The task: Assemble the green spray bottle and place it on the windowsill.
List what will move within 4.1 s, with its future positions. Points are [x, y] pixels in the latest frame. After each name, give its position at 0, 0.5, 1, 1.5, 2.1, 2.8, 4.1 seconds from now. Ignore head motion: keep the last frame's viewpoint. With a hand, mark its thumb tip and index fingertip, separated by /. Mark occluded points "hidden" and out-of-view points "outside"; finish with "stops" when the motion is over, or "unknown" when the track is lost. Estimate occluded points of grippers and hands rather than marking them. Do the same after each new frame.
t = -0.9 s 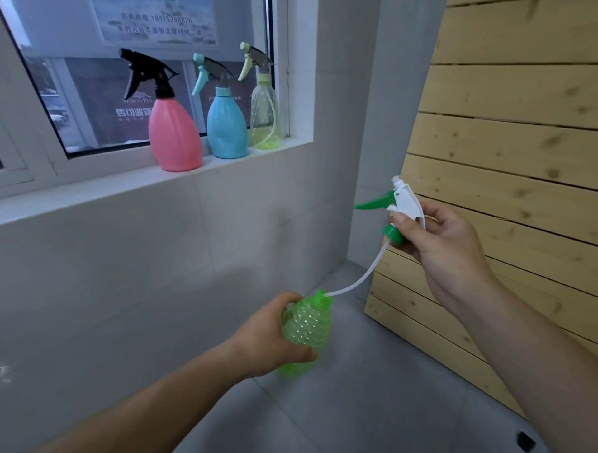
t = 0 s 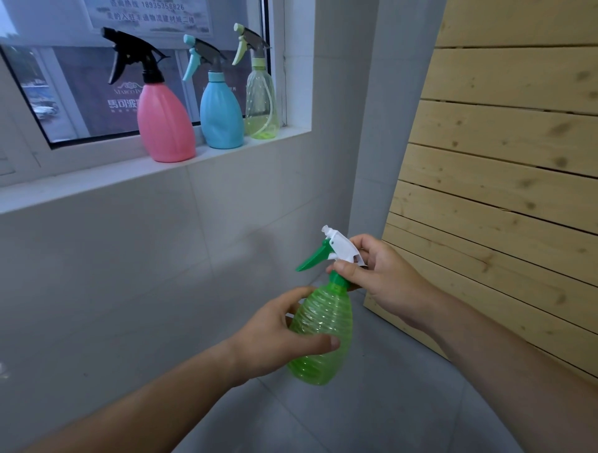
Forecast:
green ribbed plastic bottle: [321, 333] [321, 333] [321, 331] [322, 331] [323, 330] [329, 325] [79, 132]
white and green spray head with tube: [341, 249] [344, 252] [344, 249] [346, 249] [346, 244] [332, 235] [30, 29]
left hand: [336, 345]/[334, 303] [338, 345]/[332, 299] [337, 343]/[333, 299] [336, 341]/[335, 300] [335, 337]/[336, 297] [340, 318]/[330, 300] [71, 121]/[61, 119]
right hand: [334, 267]/[336, 256] [325, 274]/[332, 261] [330, 273]/[326, 253] [324, 274]/[325, 255] [337, 268]/[332, 252] [335, 261]/[327, 260] [78, 117]/[90, 106]

